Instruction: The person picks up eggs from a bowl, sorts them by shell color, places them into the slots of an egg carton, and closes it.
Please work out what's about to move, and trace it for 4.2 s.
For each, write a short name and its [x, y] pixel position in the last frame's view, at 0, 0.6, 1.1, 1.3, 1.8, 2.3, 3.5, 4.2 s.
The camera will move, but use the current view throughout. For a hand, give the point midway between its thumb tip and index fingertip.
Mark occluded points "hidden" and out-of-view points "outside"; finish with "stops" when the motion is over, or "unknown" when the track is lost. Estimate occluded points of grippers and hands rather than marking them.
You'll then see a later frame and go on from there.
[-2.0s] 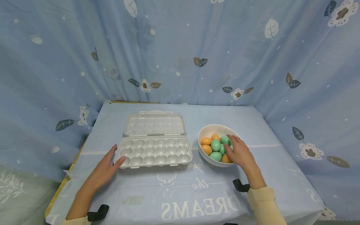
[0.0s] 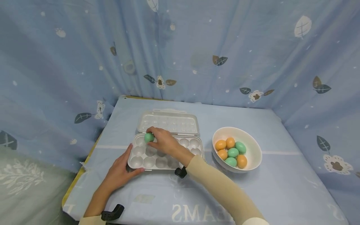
green egg: [149, 137] [139, 140] stops
green egg: [240, 148] [240, 148] [240, 148] [240, 148] [240, 145] [238, 144] [170, 132] [153, 141]
right hand: [145, 139] [136, 141] [171, 131] [194, 127] [233, 137] [236, 144] [165, 133] [149, 140]

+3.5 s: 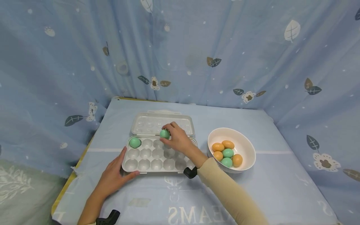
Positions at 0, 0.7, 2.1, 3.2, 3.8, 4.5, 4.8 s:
green egg: [165, 134] [147, 143] stops
green egg: [228, 153] [228, 153] [228, 152] [218, 138] [175, 137] [158, 143] [158, 144]
right hand: [159, 135] [144, 142] [218, 146] [214, 139] [170, 138] [153, 142] [162, 137]

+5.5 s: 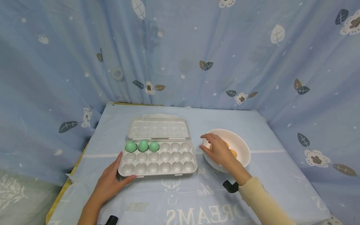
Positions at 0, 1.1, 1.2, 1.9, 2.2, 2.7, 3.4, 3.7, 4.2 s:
green egg: hidden [226, 158] [225, 158] [208, 142] [185, 139] [166, 145] stops
right hand: [199, 142] [222, 161] [221, 161] [203, 144] [179, 141] [163, 146] [178, 140] [191, 135] [213, 148]

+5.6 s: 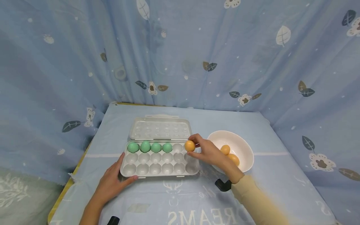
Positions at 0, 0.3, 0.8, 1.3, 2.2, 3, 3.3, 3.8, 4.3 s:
orange-brown egg: [190, 146] [160, 155] [136, 166] [130, 169] stops
orange-brown egg: [225, 150] [225, 150] [225, 150] [225, 150] [225, 150] [224, 151] [218, 149] [213, 153] [212, 149]
right hand: [186, 147] [157, 158] [133, 169] [126, 169] [169, 156] [222, 153] [217, 152] [211, 152] [209, 149]

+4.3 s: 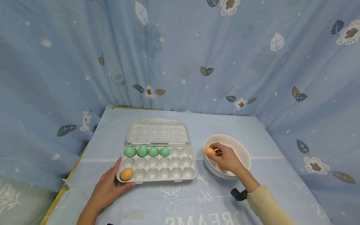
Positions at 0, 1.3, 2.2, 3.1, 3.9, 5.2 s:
orange-brown egg: [210, 152] [143, 173] stops
orange-brown egg: [223, 162] [223, 162] [223, 162] [216, 159] [216, 161] [196, 155]
right hand: [206, 153] [137, 174] [167, 165] [207, 157] [212, 161] [189, 156]

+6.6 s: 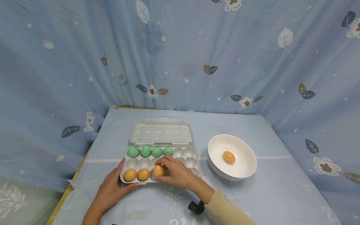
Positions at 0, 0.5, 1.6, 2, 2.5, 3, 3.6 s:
orange-brown egg: [229, 157] [229, 157] [230, 158] [228, 162] [217, 160] [213, 148] [193, 157]
right hand: [153, 173] [169, 167] [226, 158] [223, 163] [212, 161] [208, 149] [188, 159]

